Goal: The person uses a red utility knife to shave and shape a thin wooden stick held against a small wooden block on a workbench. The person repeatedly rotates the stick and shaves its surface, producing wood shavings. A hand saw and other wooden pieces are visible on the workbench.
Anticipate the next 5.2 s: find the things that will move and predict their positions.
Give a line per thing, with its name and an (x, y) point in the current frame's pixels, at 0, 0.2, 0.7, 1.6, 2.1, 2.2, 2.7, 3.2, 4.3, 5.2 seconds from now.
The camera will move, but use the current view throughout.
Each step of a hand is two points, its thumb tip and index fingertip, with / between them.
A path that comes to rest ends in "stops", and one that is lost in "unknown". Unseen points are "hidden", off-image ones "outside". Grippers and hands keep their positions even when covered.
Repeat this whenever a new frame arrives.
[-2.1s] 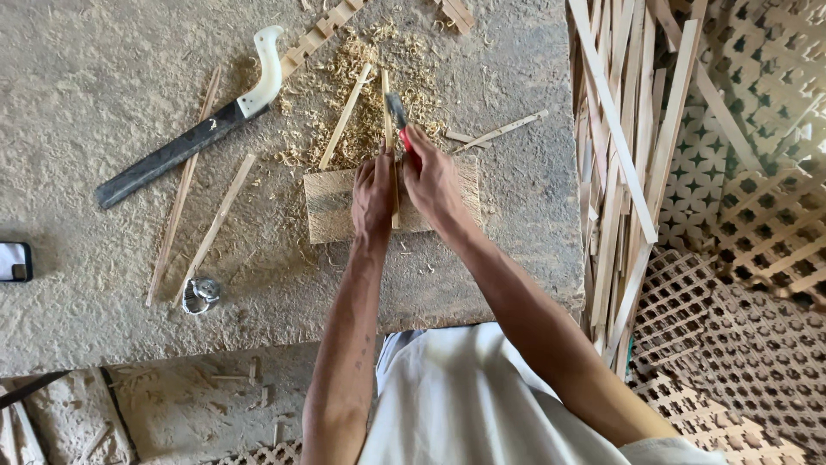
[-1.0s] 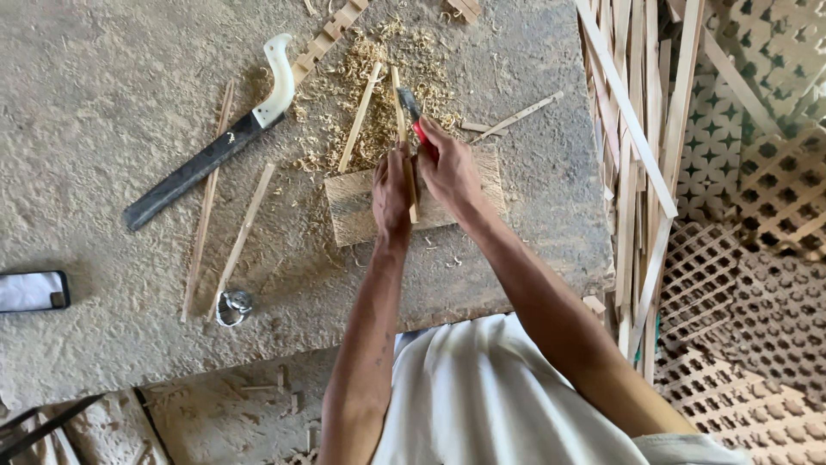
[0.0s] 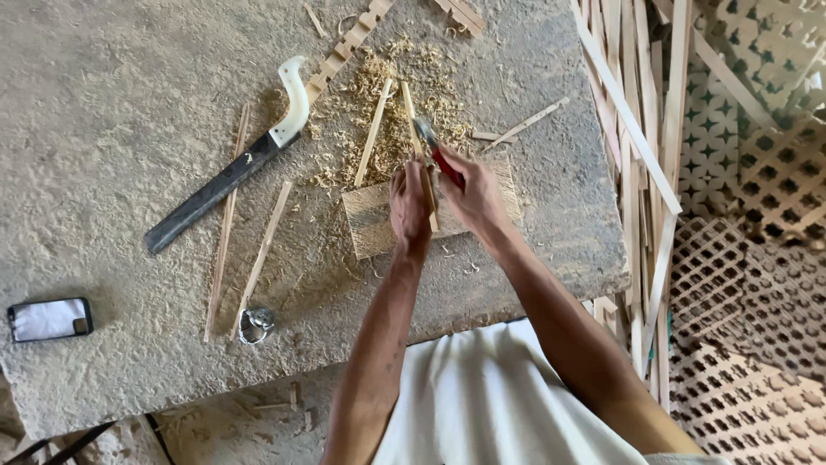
red utility knife: (435, 151) (438, 146) (440, 144) (436, 139) (437, 140) (438, 141) (435, 128) (439, 133) (445, 151) (448, 147)
right hand: (445, 178)/(441, 153) (445, 172)/(440, 145) (447, 172)/(441, 145) (445, 163)/(437, 140) (447, 166)/(441, 142) (449, 165)/(443, 142) (444, 150)/(437, 124) (449, 156)/(438, 134) (456, 177)/(446, 150) (461, 173)/(453, 146)

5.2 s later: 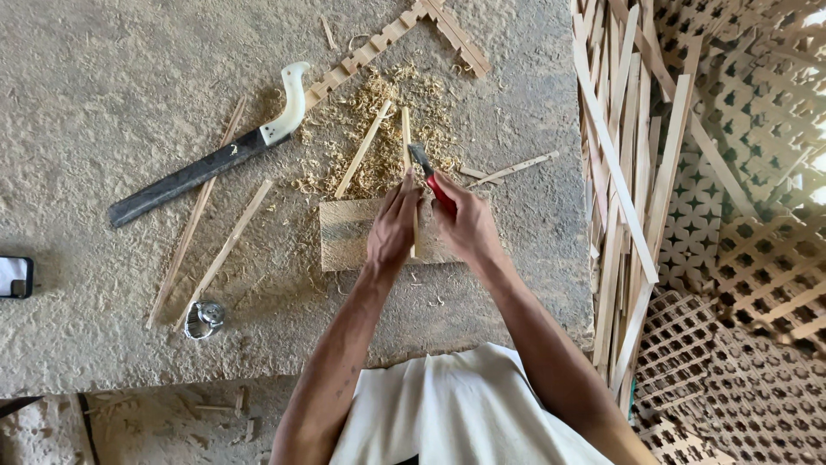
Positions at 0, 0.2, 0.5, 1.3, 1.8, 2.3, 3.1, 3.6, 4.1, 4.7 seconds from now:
red utility knife: (431, 180) (430, 180) (430, 185) (425, 183) (424, 180) (427, 178) (422, 154) (429, 184) (419, 182) (419, 177)
left hand: (419, 204)/(421, 194) (412, 203)/(415, 192) (414, 202)/(416, 195) (414, 202)/(412, 186) (416, 203)/(415, 187) (420, 206)/(420, 198) (417, 202)/(418, 194) (415, 203)/(413, 197) (413, 203)/(409, 188) (413, 205)/(401, 176)
right hand: (440, 208)/(437, 180) (439, 209)/(437, 180) (438, 213)/(436, 186) (427, 210)/(427, 184) (430, 205)/(427, 177) (431, 205)/(427, 173) (424, 174)/(422, 149) (435, 205)/(432, 183) (423, 209)/(420, 182) (423, 204)/(419, 178)

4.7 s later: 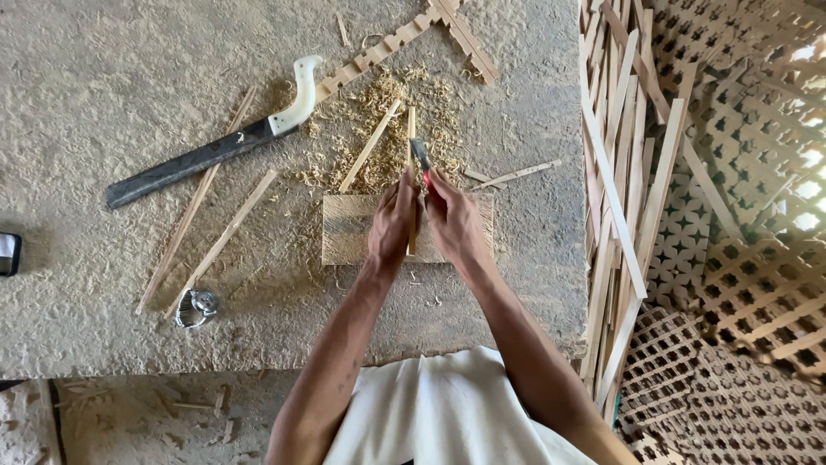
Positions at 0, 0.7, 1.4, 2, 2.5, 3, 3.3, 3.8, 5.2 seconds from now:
red utility knife: (427, 174) (425, 159) (426, 161) (427, 156) (426, 149) (426, 140) (426, 147) (426, 143) (431, 142)
left hand: (417, 203)/(407, 174) (413, 185)/(417, 182) (419, 201)/(405, 169) (408, 195)/(407, 169) (416, 204)/(405, 171) (415, 200)/(405, 170) stops
right hand: (430, 201)/(427, 176) (428, 183)/(425, 158) (433, 185)/(427, 162) (431, 178)/(429, 156) (429, 170)/(427, 145) (425, 158)/(426, 133) (431, 169)/(429, 148) (428, 165)/(427, 144) (436, 162)/(433, 142)

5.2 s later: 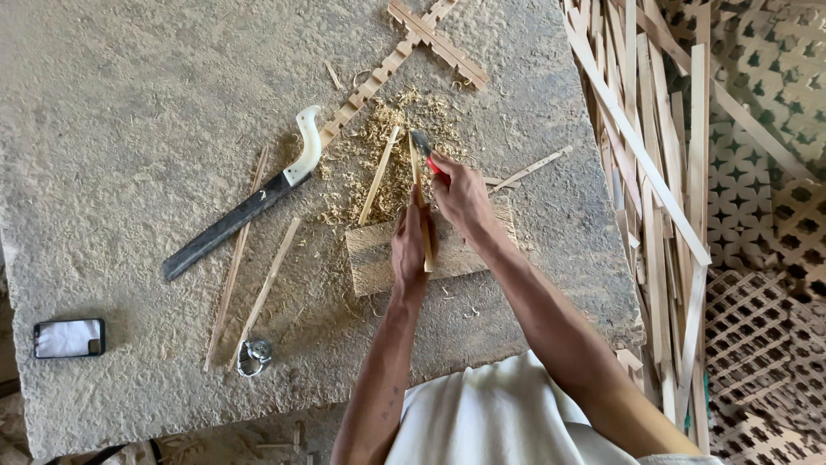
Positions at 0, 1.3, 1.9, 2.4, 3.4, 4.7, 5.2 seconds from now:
red utility knife: (431, 163) (431, 161) (505, 215) (532, 222) (513, 236) (462, 206) (454, 196)
thin wooden stick: (419, 201) (423, 204) (424, 200) (423, 203) (445, 201) stops
left hand: (427, 219)/(421, 197) (435, 224)/(419, 196) (437, 218)/(427, 203) (441, 220)/(424, 199) (450, 270)/(441, 245) (453, 239)/(454, 226) (455, 235)/(460, 222)
right hand: (439, 181)/(433, 162) (434, 174)/(428, 156) (513, 239)/(515, 211) (540, 254)/(547, 227) (522, 275)/(524, 232) (470, 233)/(465, 197) (463, 214)/(455, 186)

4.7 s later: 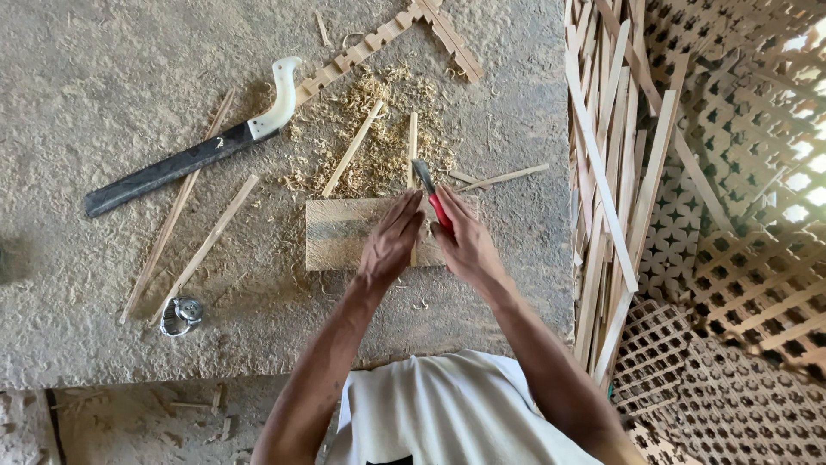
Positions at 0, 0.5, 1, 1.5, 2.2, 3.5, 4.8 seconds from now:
red utility knife: (434, 198) (429, 186) (429, 185) (425, 184) (425, 189) (426, 173) (425, 148)
left hand: (417, 228)/(421, 215) (421, 225)/(428, 213) (423, 225)/(427, 215) (426, 227)/(427, 210) (418, 221)/(420, 194) (419, 221)/(426, 202) (418, 218)/(422, 202)
right hand: (437, 226)/(438, 189) (434, 206)/(431, 176) (436, 207)/(430, 176) (429, 205)/(427, 177) (431, 211)/(427, 180) (426, 192)/(422, 162) (426, 161)/(420, 138)

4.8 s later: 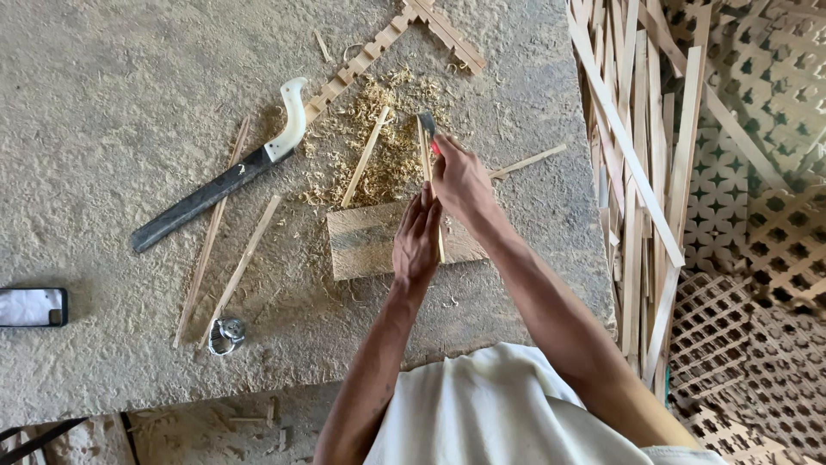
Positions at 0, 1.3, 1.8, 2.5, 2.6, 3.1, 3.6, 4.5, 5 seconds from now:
right hand: (438, 159)/(430, 137) (437, 162)/(433, 138) (436, 159)/(432, 135) (440, 169)/(434, 143) (439, 163)/(433, 140) (437, 158)/(433, 133) (445, 175)/(436, 153) (445, 172)/(437, 150) (438, 174)/(431, 151)

